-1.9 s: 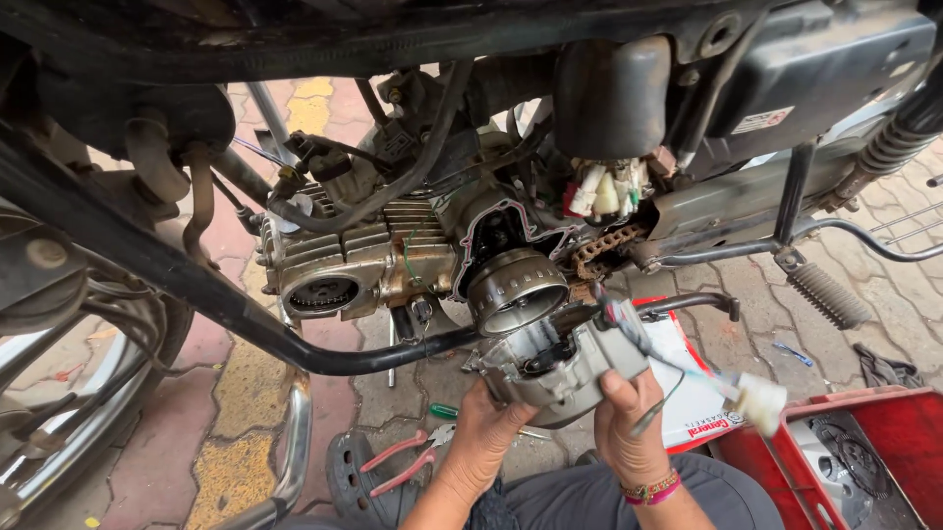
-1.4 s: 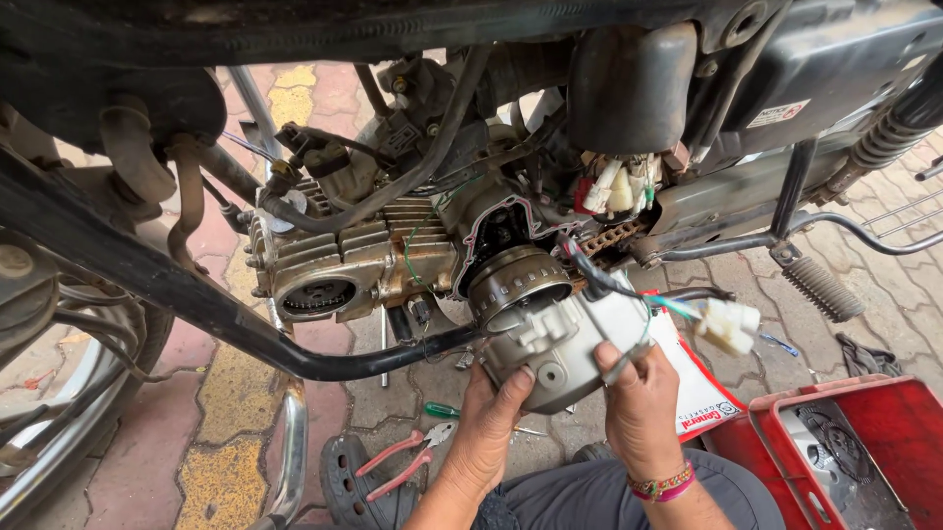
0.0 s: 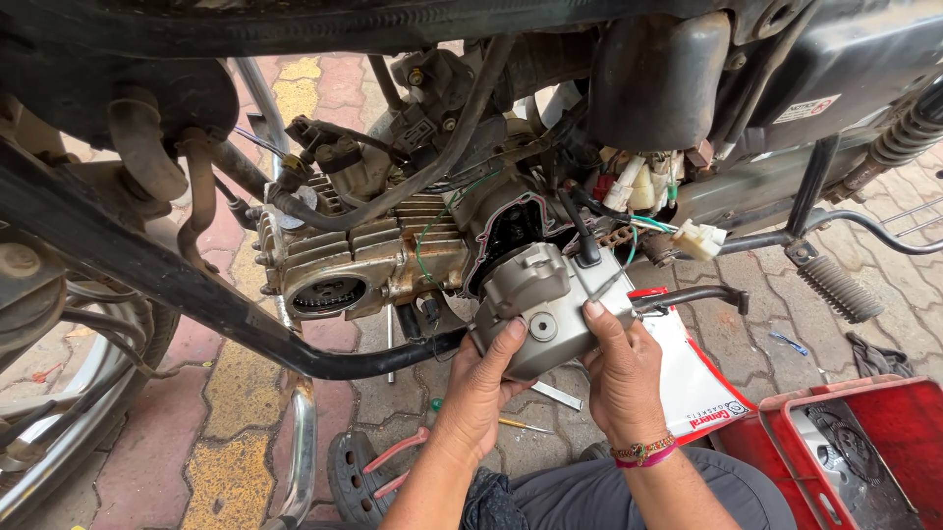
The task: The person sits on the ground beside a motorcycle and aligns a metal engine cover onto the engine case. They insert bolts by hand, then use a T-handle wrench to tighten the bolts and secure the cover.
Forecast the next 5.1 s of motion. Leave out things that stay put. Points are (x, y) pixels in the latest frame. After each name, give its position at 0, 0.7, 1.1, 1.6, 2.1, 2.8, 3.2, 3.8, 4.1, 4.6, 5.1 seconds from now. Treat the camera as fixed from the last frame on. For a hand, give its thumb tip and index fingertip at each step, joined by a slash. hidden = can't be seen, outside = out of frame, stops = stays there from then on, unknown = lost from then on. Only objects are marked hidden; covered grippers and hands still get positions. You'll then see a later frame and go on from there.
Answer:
silver metal engine cover: (553, 305) (546, 295) (543, 285) (540, 276) (539, 275) (539, 272) (542, 276) (500, 273) (492, 304) (542, 276) (542, 273)
left hand: (512, 328)/(518, 317) (509, 315)/(518, 310) (506, 304)/(514, 304) (504, 298)/(507, 297) (505, 295)/(507, 297) (501, 297)/(507, 296) (519, 361)/(482, 324) (517, 356)/(484, 332) (516, 358)/(488, 341) stops
right hand: (598, 311)/(586, 311) (597, 298)/(581, 292) (595, 289)/(581, 282) (590, 280)/(576, 280) (591, 276)/(578, 274) (597, 280)/(571, 281) (576, 445)/(589, 383) (566, 169)/(549, 131) (524, 166)/(519, 135) (649, 396)/(644, 361) (609, 274)/(666, 233)

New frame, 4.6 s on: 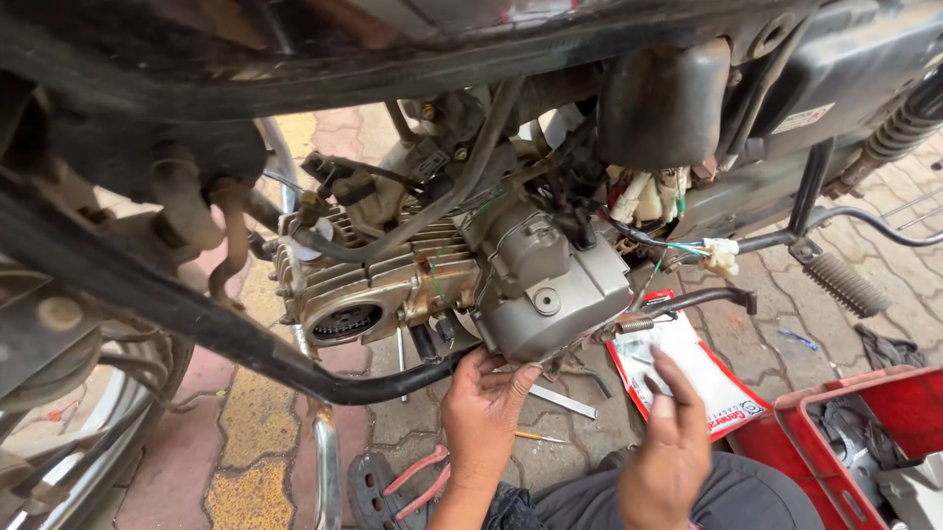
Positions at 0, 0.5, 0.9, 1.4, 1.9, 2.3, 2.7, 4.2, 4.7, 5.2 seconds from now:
silver metal engine cover: (548, 284) (548, 282) (545, 280) (560, 288) (561, 292) (573, 287) (574, 292) (572, 285) (585, 295) (599, 287)
left hand: (536, 369)/(502, 348) (531, 370)/(505, 351) (524, 372)/(501, 353) (558, 362)/(479, 288) (558, 367)/(476, 282) (566, 356)/(486, 256) (572, 366)/(478, 239) (566, 360)/(482, 230) (576, 363)/(495, 235) (587, 360)/(503, 228)
right hand: (661, 398)/(653, 363) (614, 281)/(667, 238) (614, 281)/(677, 231) (633, 297)/(681, 237) (645, 284)/(684, 238) (654, 292)/(682, 238) (699, 301)/(708, 250) outside unknown

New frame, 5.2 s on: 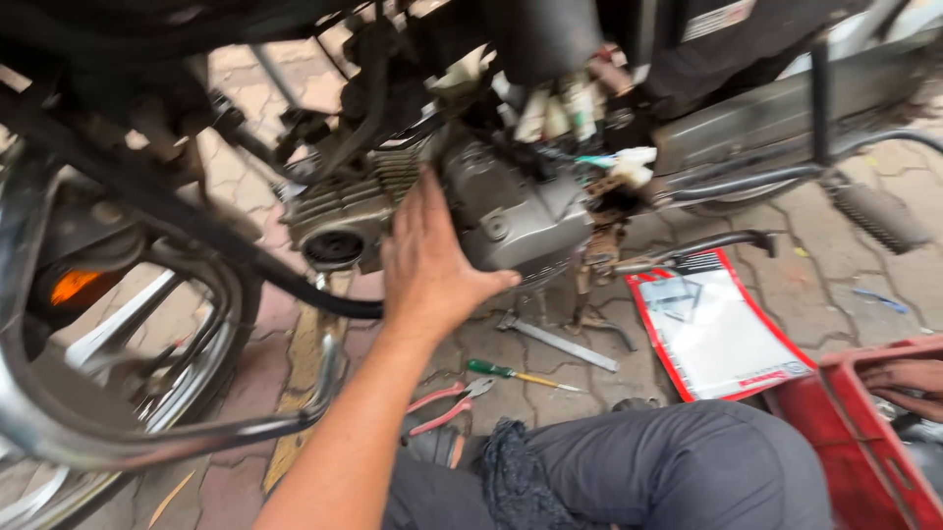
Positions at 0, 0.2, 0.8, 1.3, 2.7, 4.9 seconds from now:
silver metal engine cover: (516, 213) (507, 224) (507, 230) (505, 225) (508, 233) (510, 233)
left hand: (515, 284)/(416, 162) (513, 292)/(417, 173) (514, 299)/(422, 183) (512, 298)/(418, 179) (514, 304)/(423, 195) unknown

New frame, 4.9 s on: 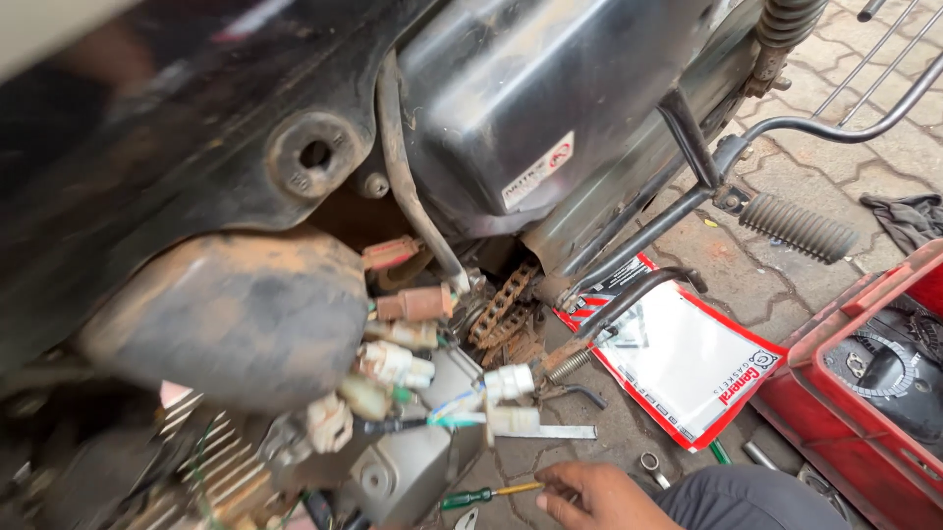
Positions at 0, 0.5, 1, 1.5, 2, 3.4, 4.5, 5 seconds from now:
right hand: (546, 506)/(540, 483) outside/(551, 527) outside outside outside outside outside/(905, 464) outside

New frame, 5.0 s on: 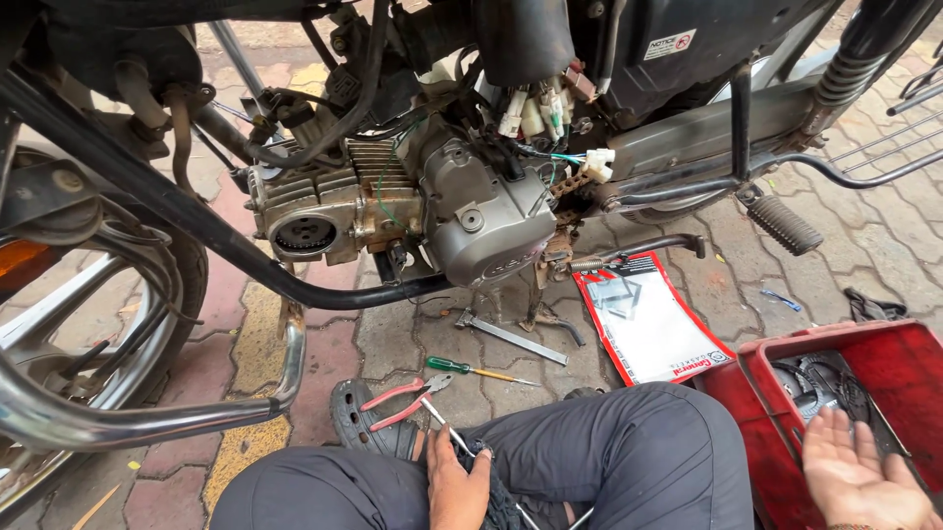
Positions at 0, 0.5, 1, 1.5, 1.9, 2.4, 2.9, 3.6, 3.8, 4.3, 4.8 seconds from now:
T-handle wrench: (486, 468) (486, 470) (483, 465) (522, 529) stops
handful of long bolts: hidden hidden (825, 454) (647, 425) (515, 450) (524, 460) (486, 461) (479, 470) stops
few short bolts: hidden hidden hidden hidden hidden hidden hidden (771, 484) (598, 476) (490, 465) hidden
left hand: (487, 452)/(441, 425) (485, 451)/(438, 426) (483, 448)/(437, 424) (498, 426)/(478, 403) (475, 411)/(508, 381) (502, 424)/(524, 406) (464, 424)/(492, 414) (451, 434)/(484, 423) stops
right hand: (898, 461)/(867, 428) (894, 463)/(872, 439) (855, 440)/(835, 418) (666, 382)/(634, 372) (556, 427)/(510, 409) (573, 423)/(534, 382) (719, 391)/(669, 378) (768, 425)/(747, 419) (605, 431)/(579, 433) (534, 400)/(477, 416) (513, 421)/(482, 415)

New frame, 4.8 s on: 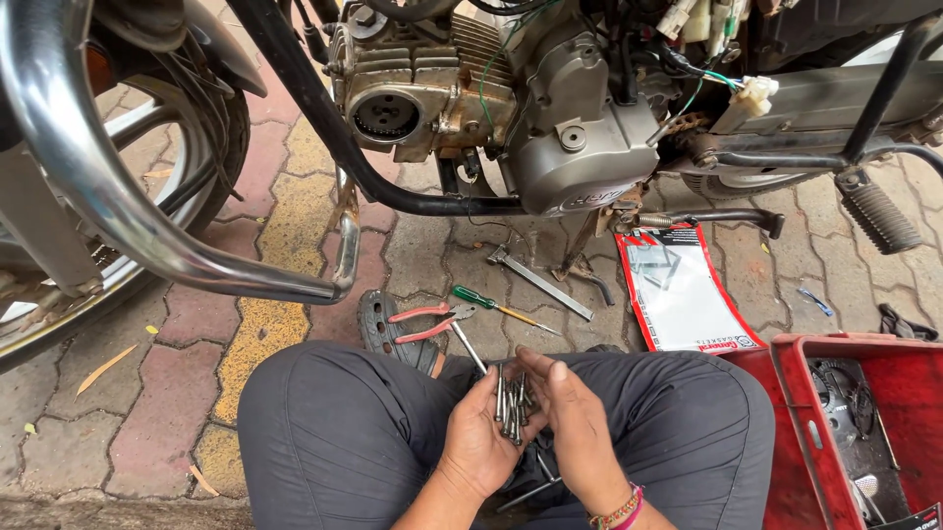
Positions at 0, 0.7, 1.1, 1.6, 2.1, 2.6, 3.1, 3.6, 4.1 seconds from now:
handful of long bolts: (511, 408) (507, 390) (478, 363) (459, 357) (460, 355) (462, 355) (466, 348) stops
long steel bolt: hidden (495, 385) (539, 264) (529, 225) (524, 223) (514, 199) hidden hidden hidden
left hand: (487, 369)/(522, 366) (464, 361)/(523, 355) (433, 318)/(488, 323) (415, 313)/(467, 313) (417, 311)/(469, 312) (420, 309)/(472, 312) (419, 309)/(473, 309) (411, 319)/(481, 312) (407, 317)/(469, 313)
right hand: (565, 367)/(525, 356) (500, 418)/(510, 406) (563, 291)/(554, 298) (546, 245)/(542, 248) (538, 247)/(530, 252) (522, 208)/(514, 217) (493, 330)/(496, 326) (462, 382)/(479, 370) (492, 365)/(488, 361)

